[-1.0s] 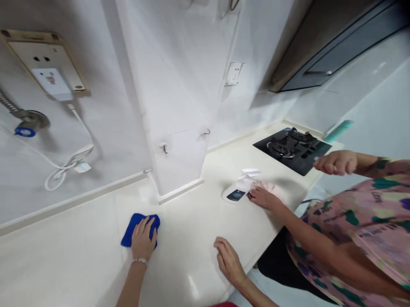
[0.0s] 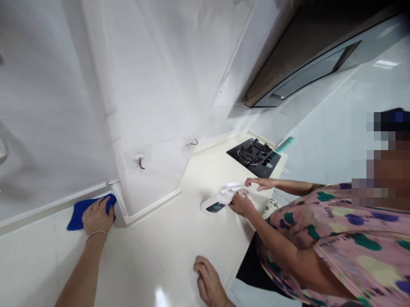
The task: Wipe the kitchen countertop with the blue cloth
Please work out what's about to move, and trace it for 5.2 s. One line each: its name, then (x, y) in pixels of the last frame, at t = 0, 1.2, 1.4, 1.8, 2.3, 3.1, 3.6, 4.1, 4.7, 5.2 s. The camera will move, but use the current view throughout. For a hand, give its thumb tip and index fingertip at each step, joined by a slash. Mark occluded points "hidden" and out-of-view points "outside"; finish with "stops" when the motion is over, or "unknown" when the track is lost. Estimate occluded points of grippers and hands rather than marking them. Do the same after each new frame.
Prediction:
blue cloth: (92, 212) hidden hidden hidden hidden outside outside hidden outside outside
left hand: (112, 205)/(108, 198) outside unknown

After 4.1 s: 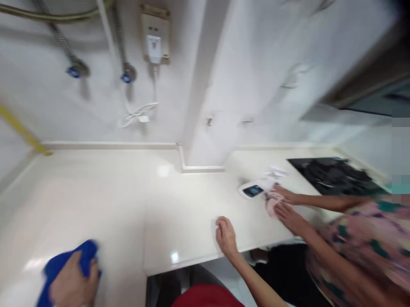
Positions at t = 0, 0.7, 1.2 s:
blue cloth: (69, 271) (122, 284) (134, 287)
left hand: (96, 259)/(84, 246) outside outside
right hand: (221, 231)/(216, 226) (136, 280)/(119, 269) (131, 297)/(123, 281)

